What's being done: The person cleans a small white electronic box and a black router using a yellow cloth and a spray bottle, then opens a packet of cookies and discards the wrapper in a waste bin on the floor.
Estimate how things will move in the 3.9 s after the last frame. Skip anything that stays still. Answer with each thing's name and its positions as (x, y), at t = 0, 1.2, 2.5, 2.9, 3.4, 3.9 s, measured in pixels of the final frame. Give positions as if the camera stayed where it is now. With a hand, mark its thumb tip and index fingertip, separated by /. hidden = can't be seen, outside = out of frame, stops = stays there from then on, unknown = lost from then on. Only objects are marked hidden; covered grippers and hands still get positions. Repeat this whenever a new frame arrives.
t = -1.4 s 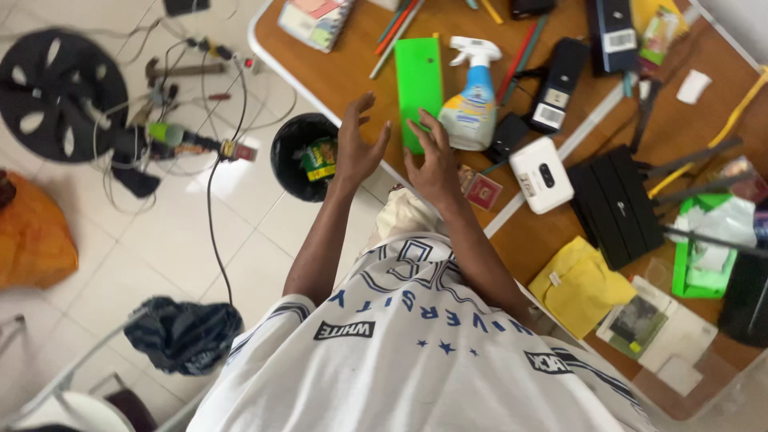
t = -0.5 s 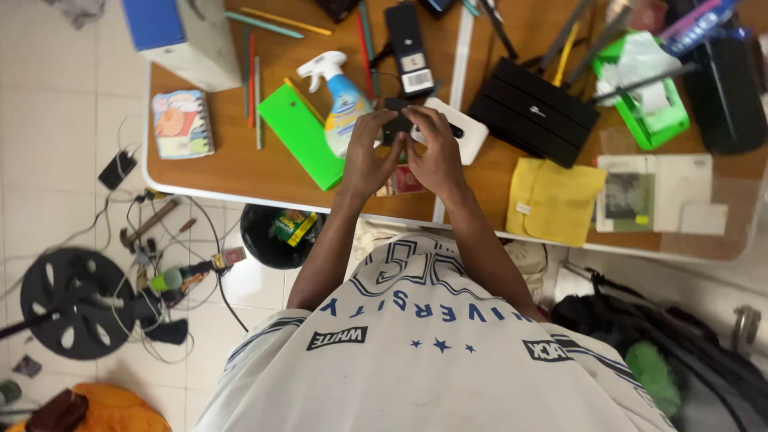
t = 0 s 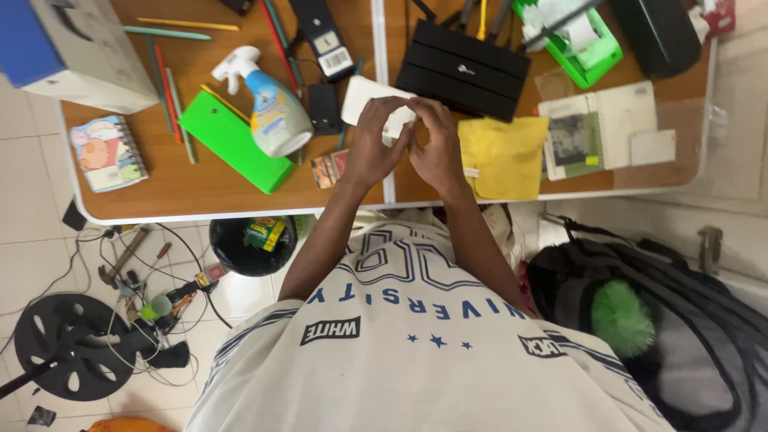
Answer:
clear plastic wrapper: (553, 88) (563, 101) (501, 101) (460, 143) (446, 140) (395, 143)
left hand: (410, 126)/(407, 102) (547, 167)/(546, 143) (489, 169)/(484, 142) (440, 162)/(436, 116) (416, 170)/(419, 136) (382, 173)/(374, 144)
right hand: (408, 124)/(407, 102) (579, 147)/(597, 132) (528, 152)/(528, 149) (497, 160)/(494, 155) (480, 146)/(475, 140) (432, 142)/(427, 129)

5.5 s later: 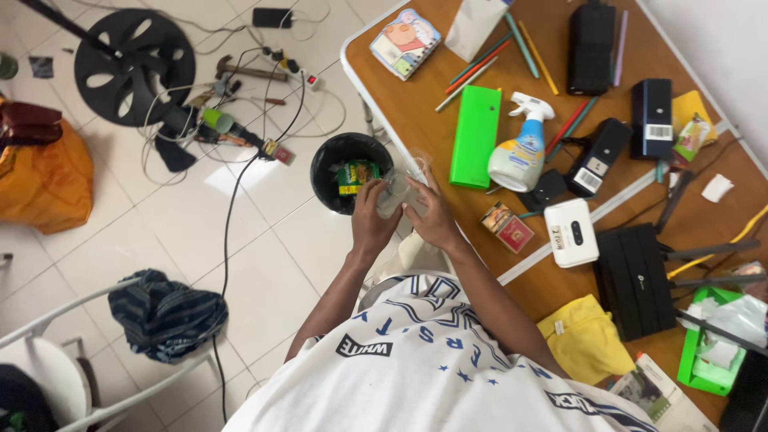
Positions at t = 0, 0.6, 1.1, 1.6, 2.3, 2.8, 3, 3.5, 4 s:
clear plastic wrapper: (402, 187) (359, 172) (351, 188) hidden hidden hidden hidden hidden hidden
left hand: (402, 206)/(385, 182) (364, 193)/(343, 174) (361, 204)/(330, 178) (362, 196)/(339, 174) (421, 176)/(411, 153) (504, 197)/(508, 168) (540, 212)/(552, 185) (612, 232)/(629, 203) (619, 235)/(637, 212)
right hand: (405, 207)/(407, 178) (385, 214)/(383, 186) (387, 212)/(387, 190) (387, 209)/(388, 186) (428, 196)/(433, 170) (504, 207)/(524, 182) (545, 219)/(563, 197) (630, 239)/(653, 225) (654, 236)/(671, 225)

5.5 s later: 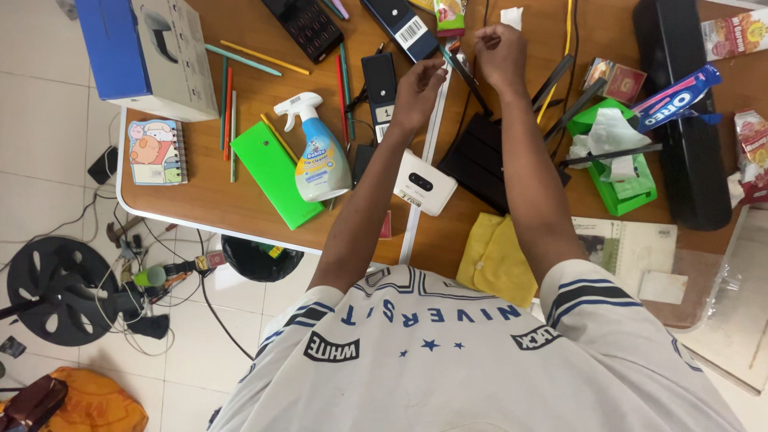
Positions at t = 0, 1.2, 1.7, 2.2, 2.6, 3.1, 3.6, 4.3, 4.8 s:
small folded white paper scrap: (511, 18) (493, 29) (445, 68) (413, 113) (400, 146) (345, 168) (296, 227) (268, 246) (261, 237)
left hand: (442, 72)/(444, 62) (453, 63)/(450, 49) (441, 91)/(442, 63) (401, 121)/(398, 112) (379, 184)/(374, 166) (307, 225)/(303, 216) (257, 275)/(251, 274) (228, 286)/(223, 283) (232, 274)/(220, 271)
right hand: (477, 40)/(477, 35) (491, 41)/(506, 28) (440, 83)/(449, 60) (414, 136)/(415, 118) (389, 161)/(387, 147) (320, 198)/(313, 185) (264, 279)/(249, 263) (259, 291)/(237, 273) (261, 284)/(244, 269)

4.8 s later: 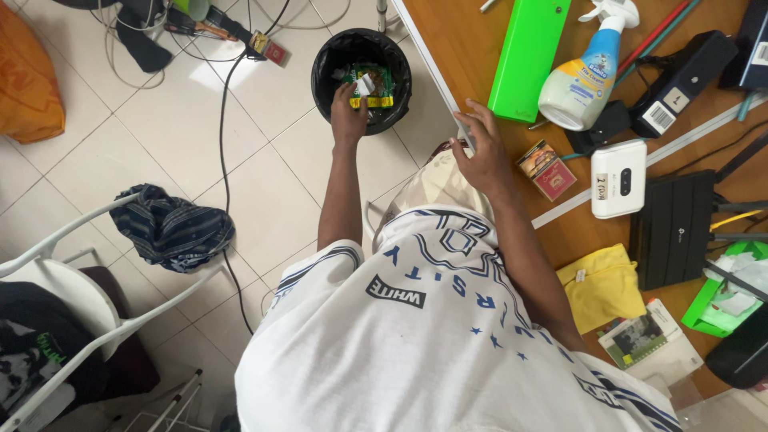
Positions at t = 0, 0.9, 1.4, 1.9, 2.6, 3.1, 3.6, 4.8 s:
small folded white paper scrap: (365, 85) (377, 97) stops
crumpled white tissue: (724, 266) (724, 266) (724, 266) (724, 266) (724, 266) (724, 266) (724, 266) (744, 266)
black router with antennas: (673, 229) (673, 229) (673, 229) (673, 229) (673, 229) (673, 229) (702, 235) (758, 236)
left hand: (364, 96)/(355, 82) (442, 102)/(450, 86) (519, 113)/(531, 98) (617, 171)/(644, 162) (669, 270)/(698, 263) (690, 294)/(714, 288) (669, 280)/(702, 260) (709, 273)/(742, 264)
right hand: (452, 141)/(455, 113) (472, 140)/(480, 114) (529, 149)/(547, 125) (614, 195)/(644, 180) (664, 272)/(694, 269) (677, 294)/(702, 292) (687, 288)/(702, 284) (711, 273)/(742, 270)

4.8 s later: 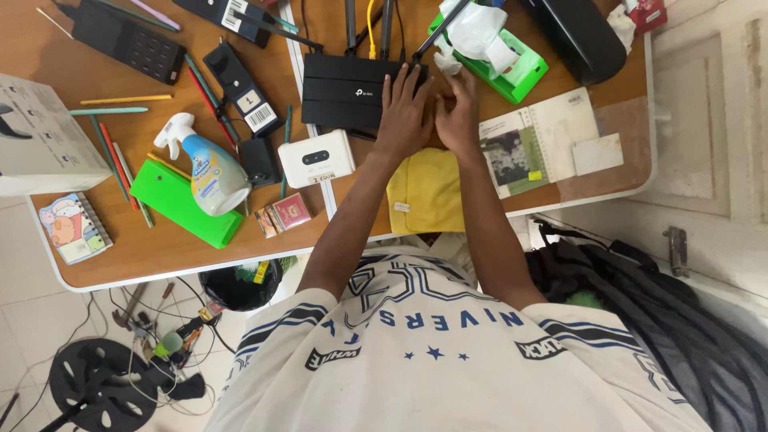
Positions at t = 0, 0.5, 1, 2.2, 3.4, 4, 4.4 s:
crumpled white tissue: (446, 59) (445, 75) (445, 97) (376, 144) (251, 220) (219, 286) (207, 324)
black router with antennas: (362, 94) (378, 109) stops
left hand: (431, 107)/(429, 75) (438, 106)/(441, 76) (438, 103)/(441, 89) (373, 159)/(370, 149) (244, 243)/(231, 236) (211, 309)/(200, 308) (206, 333)/(200, 333)
right hand: (440, 96)/(443, 69) (446, 105)/(444, 90) (455, 107)/(457, 91) (393, 133)/(387, 130) (260, 225)/(258, 216) (240, 288)/(224, 278) (235, 315)/(215, 309)

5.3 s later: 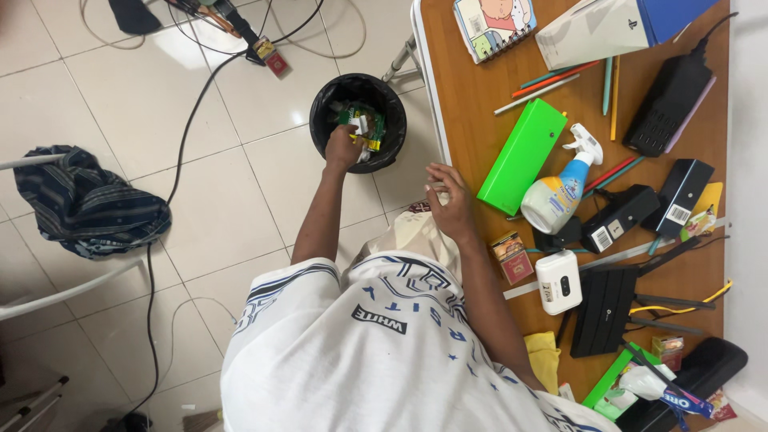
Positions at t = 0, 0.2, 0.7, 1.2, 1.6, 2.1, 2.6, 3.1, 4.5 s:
left hand: (361, 138)/(357, 127) (371, 132)/(367, 125) (413, 129)/(415, 119) (485, 168)/(494, 158) (562, 212)/(570, 204) (598, 258)/(609, 255) (628, 292)/(634, 288) (624, 335)/(630, 332) (617, 379)/(628, 376)
right hand: (428, 187)/(427, 169) (430, 189)/(428, 170) (445, 187)/(446, 170) (494, 201)/(501, 185) (553, 246)/(564, 236) (589, 290)/(601, 281) (611, 316)/(628, 312) (617, 354)/(630, 353) (627, 381)/(627, 379)

